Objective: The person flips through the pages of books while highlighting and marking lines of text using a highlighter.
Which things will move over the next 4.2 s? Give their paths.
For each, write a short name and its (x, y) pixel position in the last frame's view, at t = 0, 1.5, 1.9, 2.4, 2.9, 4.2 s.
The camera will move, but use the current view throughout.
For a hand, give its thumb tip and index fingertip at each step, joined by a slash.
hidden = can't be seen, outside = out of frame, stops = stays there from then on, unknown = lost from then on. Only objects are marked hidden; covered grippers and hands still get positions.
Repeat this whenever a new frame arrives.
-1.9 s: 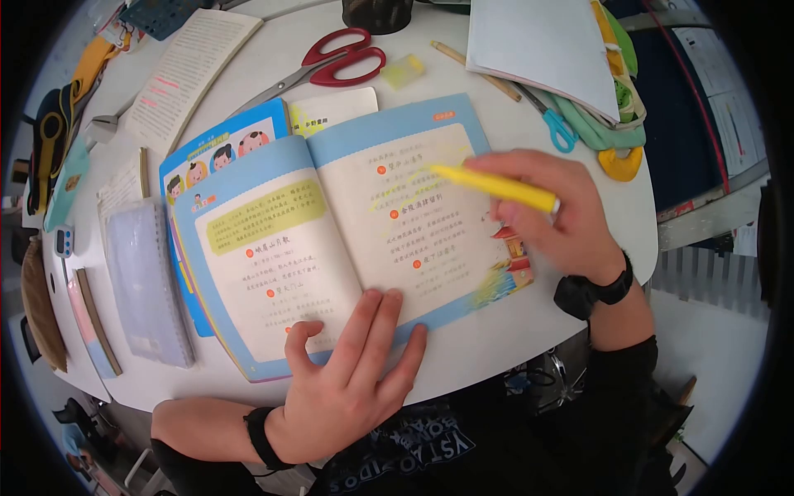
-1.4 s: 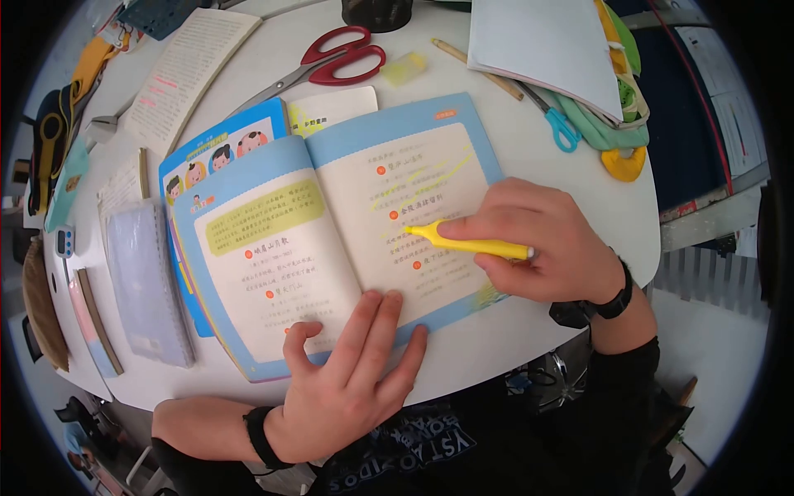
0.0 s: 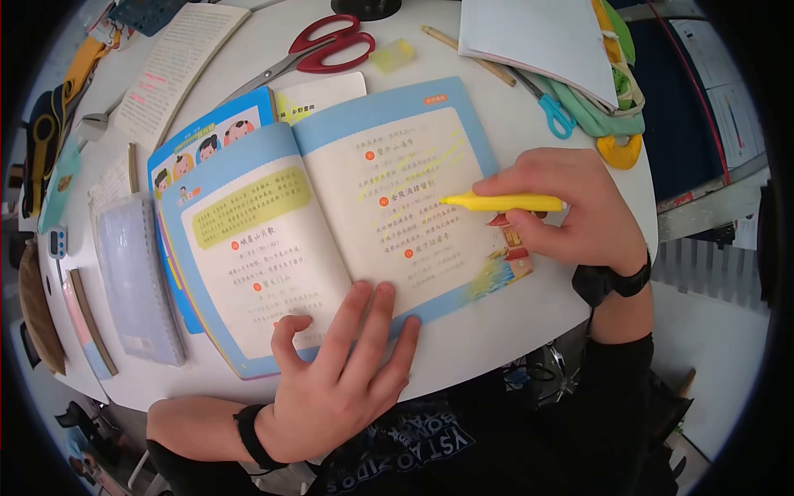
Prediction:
yellow highlighter: (505, 202) (494, 137) (494, 138) (501, 149) (553, 89) (533, 142)
open poetry book with light blue borders: (331, 223) (331, 223) (331, 223) (331, 223) (331, 223) (328, 239)
right hand: (516, 214)/(490, 190) (502, 146)/(486, 117) (506, 144)/(491, 118) (509, 149)/(495, 129) (551, 101)/(552, 71) (511, 151)/(506, 107)

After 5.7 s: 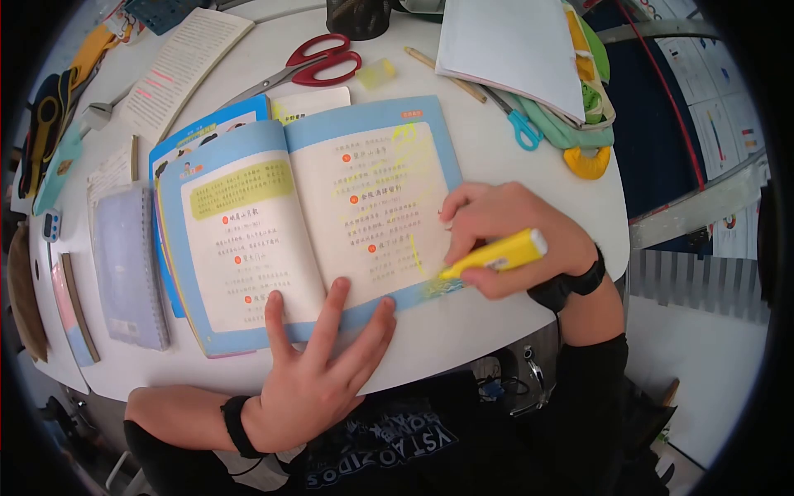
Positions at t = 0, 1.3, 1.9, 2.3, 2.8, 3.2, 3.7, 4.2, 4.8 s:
yellow highlighter: (496, 255) (488, 268) (493, 283) (494, 282) (519, 217) (477, 173) (484, 164) (484, 181) (478, 162)
right hand: (472, 283)/(471, 267) (463, 282)/(463, 268) (461, 287)/(460, 275) (465, 279)/(467, 268) (486, 215)/(492, 204) (458, 183)/(448, 152) (463, 162)/(458, 152) (460, 180)/(454, 163) (459, 170)/(452, 138)

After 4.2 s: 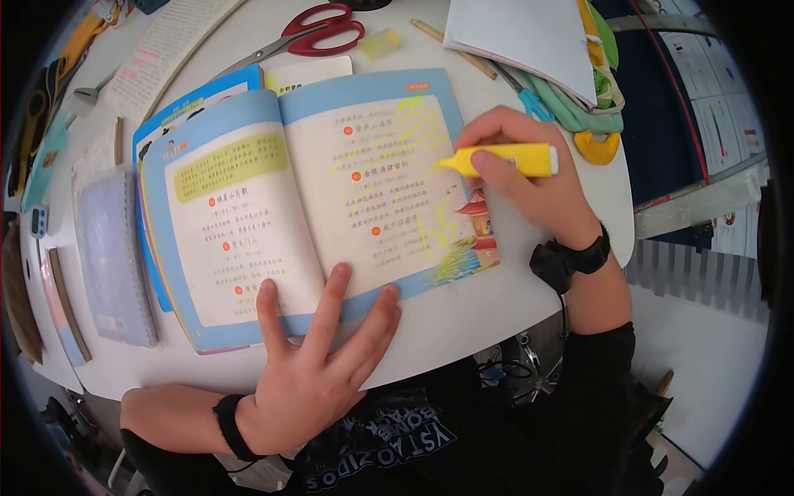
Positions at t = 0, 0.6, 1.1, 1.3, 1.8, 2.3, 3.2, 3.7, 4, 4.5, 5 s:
yellow highlighter: (500, 160) (494, 139) (498, 123) (497, 152) (489, 156) (499, 165) (505, 175) (511, 130) (510, 101) (506, 111) (433, 303)
open poetry book with light blue borders: (306, 202) (306, 202) (306, 202) (306, 202) (306, 202) (306, 202) (306, 202) (306, 202) (306, 202) (306, 204) (308, 220)
right hand: (474, 157)/(467, 139) (474, 147)/(466, 112) (482, 128)/(473, 102) (476, 166)/(468, 141) (470, 171)/(464, 142) (479, 175)/(470, 145) (485, 186)/(483, 165) (494, 123)/(488, 108) (492, 113)/(478, 94) (492, 135)/(480, 107) (420, 353)/(436, 350)

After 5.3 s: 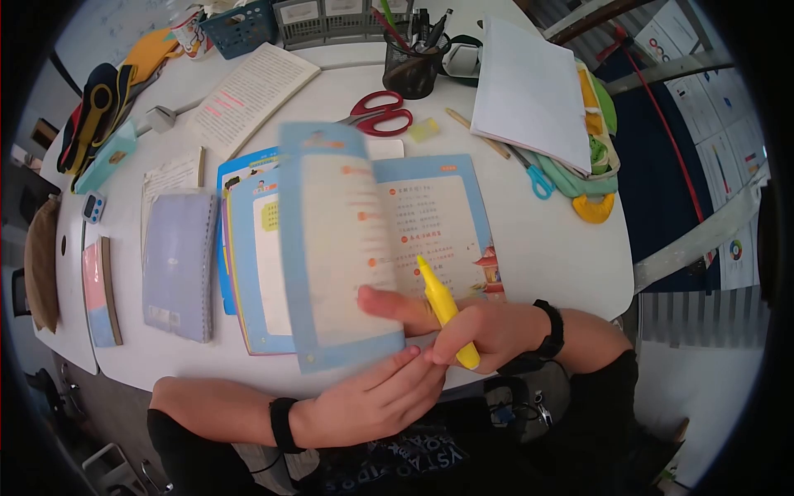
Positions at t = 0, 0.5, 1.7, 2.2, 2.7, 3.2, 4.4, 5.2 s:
yellow highlighter: (447, 311) (464, 252) (433, 238) (489, 207) (491, 205) (466, 229) (452, 234) (481, 223)
left hand: (412, 399)/(431, 375) (402, 376)/(413, 335) stops
right hand: (432, 359)/(445, 357) (465, 276)/(451, 235) (436, 253)/(424, 217) (485, 218)/(481, 193) (485, 218)/(483, 193) (463, 252)/(453, 215) (456, 257)/(443, 218) (478, 228)/(475, 208)

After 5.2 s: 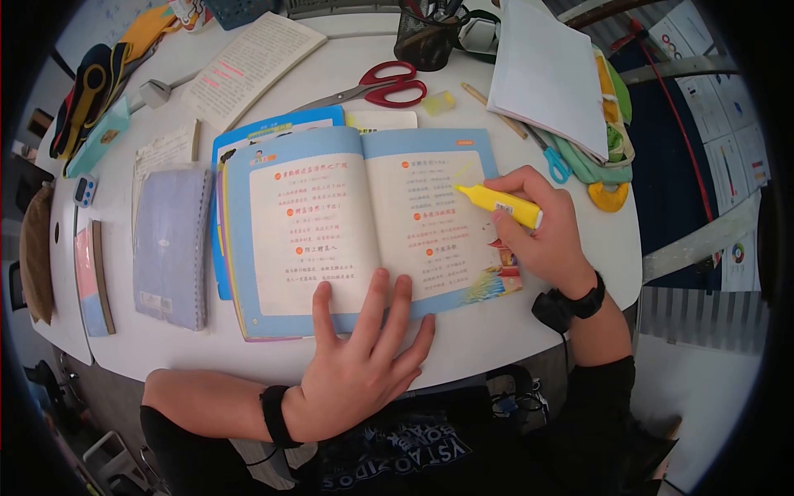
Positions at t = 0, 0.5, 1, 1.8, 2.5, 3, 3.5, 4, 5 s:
yellow highlighter: (501, 205) (495, 194) (465, 239) (509, 206) (522, 187) (509, 178) (503, 191) (478, 240) (526, 168)
right hand: (498, 209)/(494, 188) (504, 205)/(494, 176) (470, 259)/(454, 222) (507, 208)/(500, 190) (519, 193)/(512, 173) (509, 197)/(500, 157) (500, 205)/(491, 173) (480, 255)/(465, 220) (525, 177)/(519, 153)

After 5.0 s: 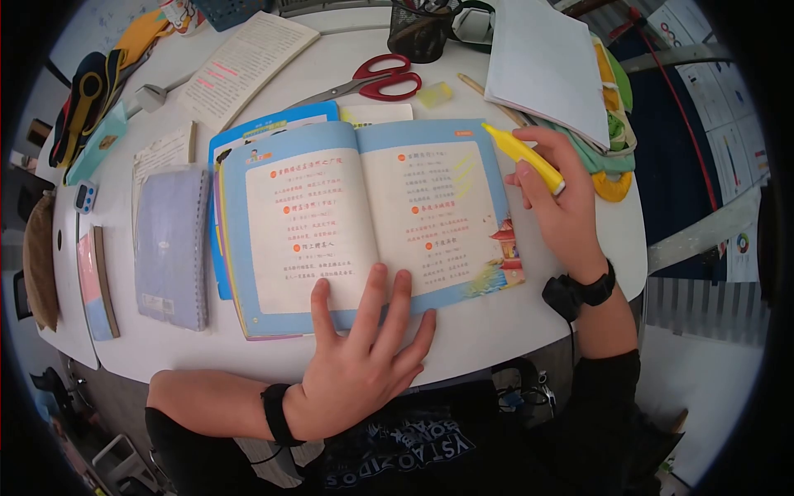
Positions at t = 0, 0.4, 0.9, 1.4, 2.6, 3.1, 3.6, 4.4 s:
yellow highlighter: (525, 157) (523, 154) (501, 148) (498, 154) (502, 156) (503, 159) (502, 159) (501, 168)
right hand: (524, 167)/(517, 142) (520, 160)/(510, 133) (500, 156)/(484, 132) (495, 165)/(479, 141) (501, 161)/(485, 140) (501, 162)/(487, 141) (500, 164)/(486, 144) (500, 168)/(489, 148)

